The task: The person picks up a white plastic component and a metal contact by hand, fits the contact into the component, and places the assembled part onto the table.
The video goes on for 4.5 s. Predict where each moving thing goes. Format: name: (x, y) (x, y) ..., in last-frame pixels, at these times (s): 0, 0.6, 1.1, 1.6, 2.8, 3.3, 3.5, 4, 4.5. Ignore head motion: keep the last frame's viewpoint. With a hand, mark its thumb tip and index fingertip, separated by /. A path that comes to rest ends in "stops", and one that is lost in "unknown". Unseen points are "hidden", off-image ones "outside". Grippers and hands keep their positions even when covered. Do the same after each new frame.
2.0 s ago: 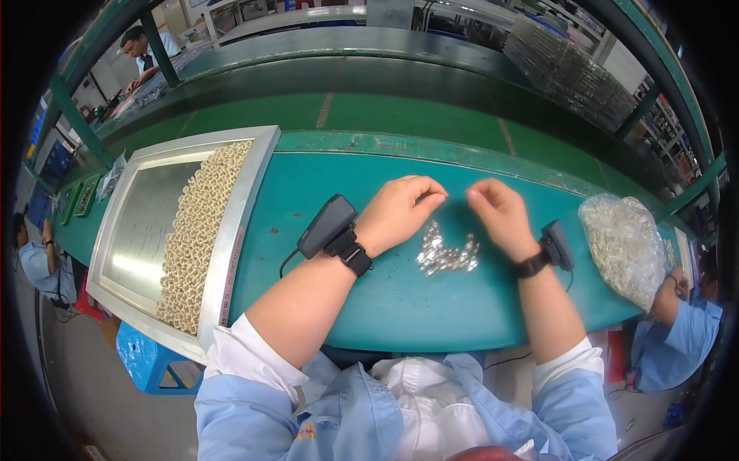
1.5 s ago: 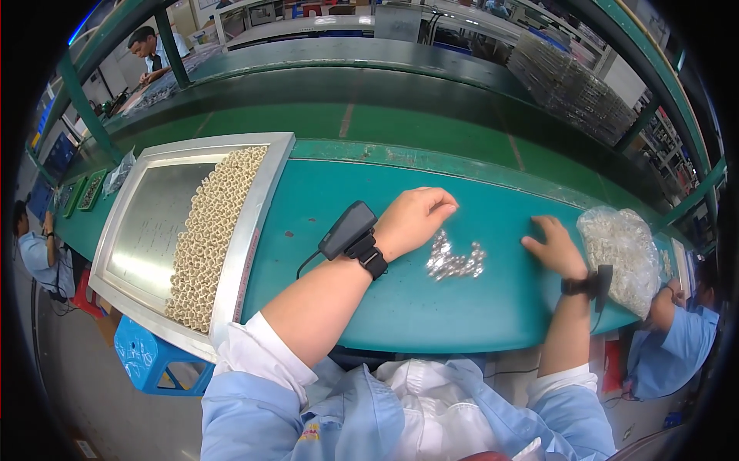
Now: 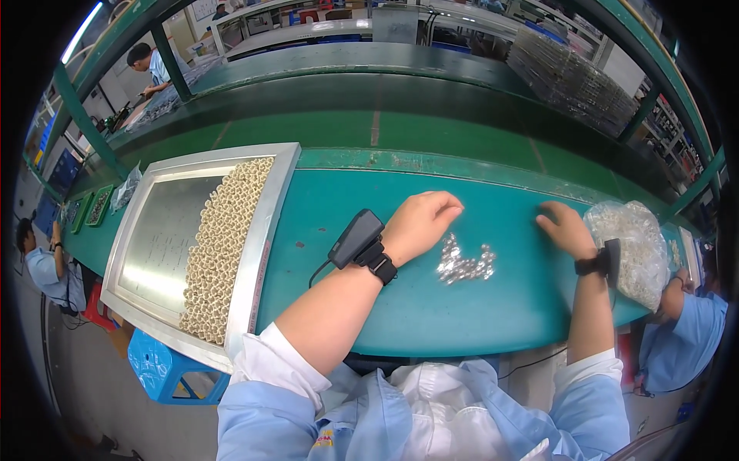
right hand: (543, 220)/(546, 207) (618, 225)/(623, 222) (623, 247)/(627, 248) (604, 252)/(608, 250) (614, 242)/(622, 245) (593, 221)/(602, 217) (592, 224)/(601, 220) (572, 224)/(580, 215) (518, 219)/(526, 200)

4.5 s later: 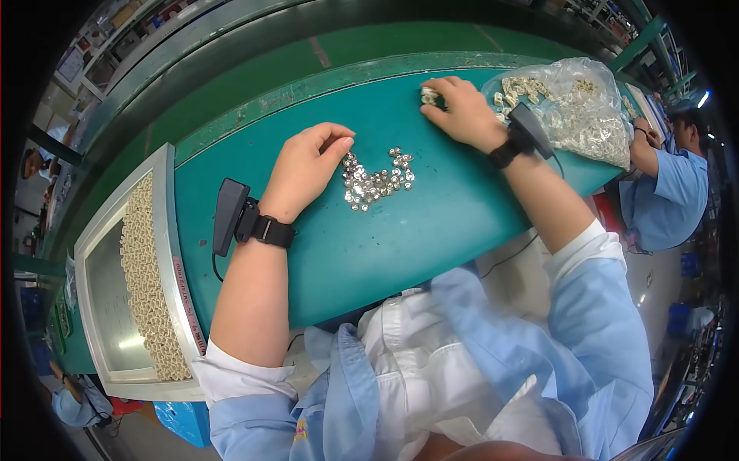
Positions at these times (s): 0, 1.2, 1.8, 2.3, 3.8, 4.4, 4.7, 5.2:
handful of white plastic components: (432, 97) (357, 128) (358, 112) (359, 101) stops
white plastic socket component: hidden hidden hidden (396, 116) (339, 116) (349, 118) (348, 120) (358, 135)
small round metal contact: hidden hidden hidden hidden (363, 157) (372, 137) (372, 134) (365, 128)
left hand: (349, 142)/(348, 138) (346, 138)/(345, 132) (341, 137)/(340, 132) (343, 138)/(342, 134) (329, 113)/(336, 114) (336, 118)/(343, 115) (332, 120)/(346, 116) (345, 128)/(360, 127)
right hand: (430, 107)/(432, 84) (344, 106)/(336, 96) (390, 125)/(381, 104) (399, 124)/(393, 110) (372, 157)/(373, 153) (378, 134)/(368, 129) (379, 130)/(368, 124) (372, 130)/(367, 119)

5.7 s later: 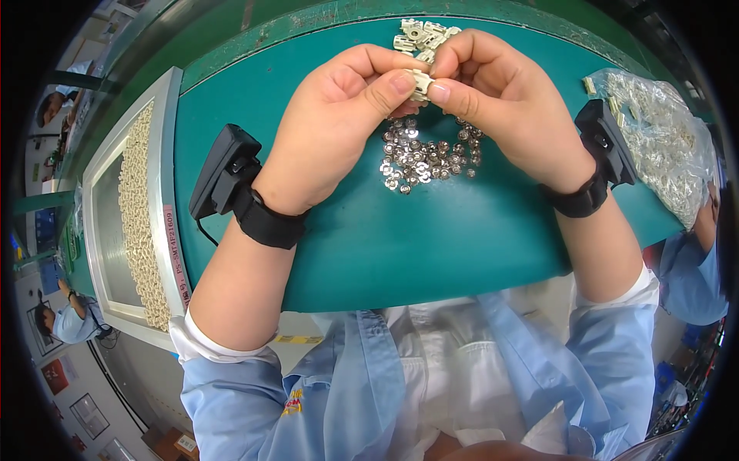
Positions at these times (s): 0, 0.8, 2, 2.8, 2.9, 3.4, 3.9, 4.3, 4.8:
white plastic socket component: (420, 86) (426, 86) (417, 72) (428, 86) (426, 85) (412, 67) (424, 79) (451, 111) (427, 78)
left hand: (412, 77)/(426, 72) (410, 71)/(429, 73) (389, 63)/(420, 62) (410, 87)/(431, 66) (412, 90)/(434, 66) (404, 67)/(409, 49) (400, 73)/(420, 64) (431, 102)/(452, 77) (397, 68)/(438, 60)
right hand: (435, 92)/(436, 77) (440, 89)/(437, 74) (436, 85)/(427, 68) (437, 86)/(405, 80) (438, 86)/(406, 79) (441, 78)/(413, 63) (464, 46)/outside (483, 83)/outside (459, 68)/(447, 54)

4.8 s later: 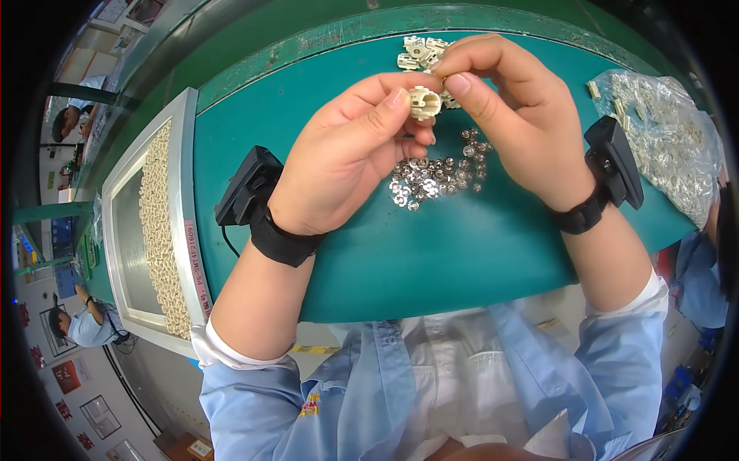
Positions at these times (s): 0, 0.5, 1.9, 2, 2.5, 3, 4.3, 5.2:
white plastic socket component: (424, 103) (423, 99) (424, 106) (403, 80) (317, 93) stops
white plastic socket component: hidden hidden hidden hidden hidden (430, 101) (402, 85) hidden
left hand: (397, 92)/(437, 80) (397, 87)/(420, 82) (422, 121)/(422, 84) (414, 108)/(408, 74) (326, 100)/(318, 85) (416, 105)/(409, 83) (390, 79)/(404, 73) unknown
right hand: (456, 87)/(445, 74) (446, 99)/(430, 73) (460, 82)/(448, 66) (462, 72)/(453, 62) (461, 81)/(463, 71) (448, 109)/(438, 88) (443, 106)/(441, 106) (446, 134)/(436, 131)

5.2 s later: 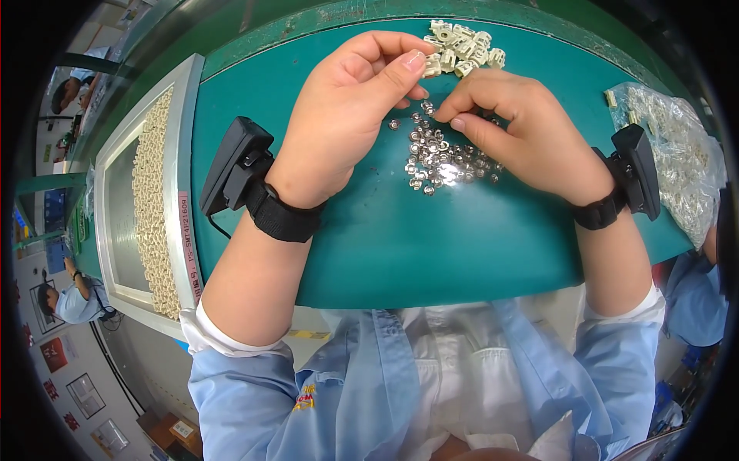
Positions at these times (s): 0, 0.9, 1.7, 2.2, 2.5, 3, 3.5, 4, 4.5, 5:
white plastic socket component: hidden (431, 65) (430, 71) (441, 87) (439, 90) (443, 92) (447, 100) (457, 95) (459, 94) (357, 27)
small round metal contact: hidden (445, 133) (454, 101) (451, 88) (449, 91) (449, 95) hidden hidden hidden hidden
right hand: (468, 121)/(458, 116) (462, 132)/(460, 123) (465, 105)/(461, 97) (461, 90)/(460, 92) (455, 97)/(458, 99) (455, 97)/(459, 117) (458, 109)/(466, 125) (466, 103)/(467, 118) (476, 102)/(485, 94) (476, 83)/(484, 85)

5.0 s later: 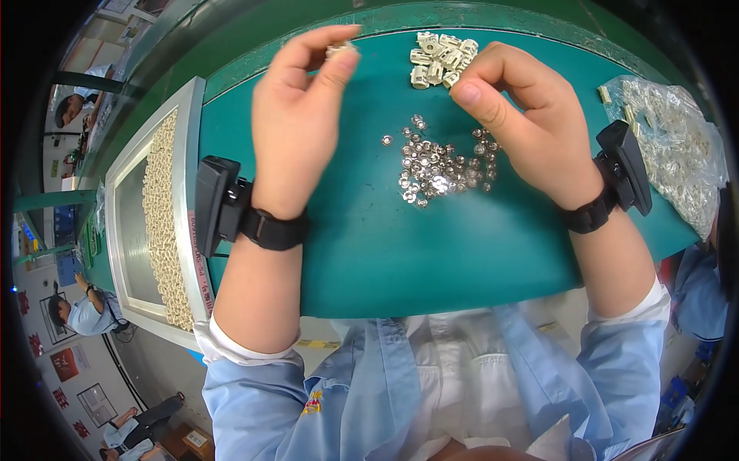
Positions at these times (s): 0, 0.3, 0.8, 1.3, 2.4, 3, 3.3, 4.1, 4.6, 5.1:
white plastic socket component: (339, 52) (301, 64) (312, 94) hidden (312, 99) stops
white plastic socket component: hidden hidden hidden (470, 98) (425, 103) (413, 91) (414, 94) (417, 95) (415, 93) (410, 91)
small round metal contact: hidden hidden hidden hidden hidden hidden hidden (448, 148) (450, 131) (452, 120)
left hand: (355, 54)/(354, 38) (314, 65)/(307, 54) (321, 101)/(312, 75) (374, 79)/(366, 56) (427, 102)/(422, 85) (427, 99)/(425, 77) (427, 99)/(425, 77) (429, 103)/(431, 82) (425, 99)/(428, 78) (421, 97)/(426, 80)
right hand: (457, 97)/(467, 97) (453, 93)/(467, 97) (452, 91)/(464, 93) (476, 101)/(471, 80) (450, 110)/(440, 90) (462, 148)/(465, 137) (467, 140)/(472, 130) (464, 147)/(470, 136) (465, 132)/(473, 122) (462, 119)/(451, 112)

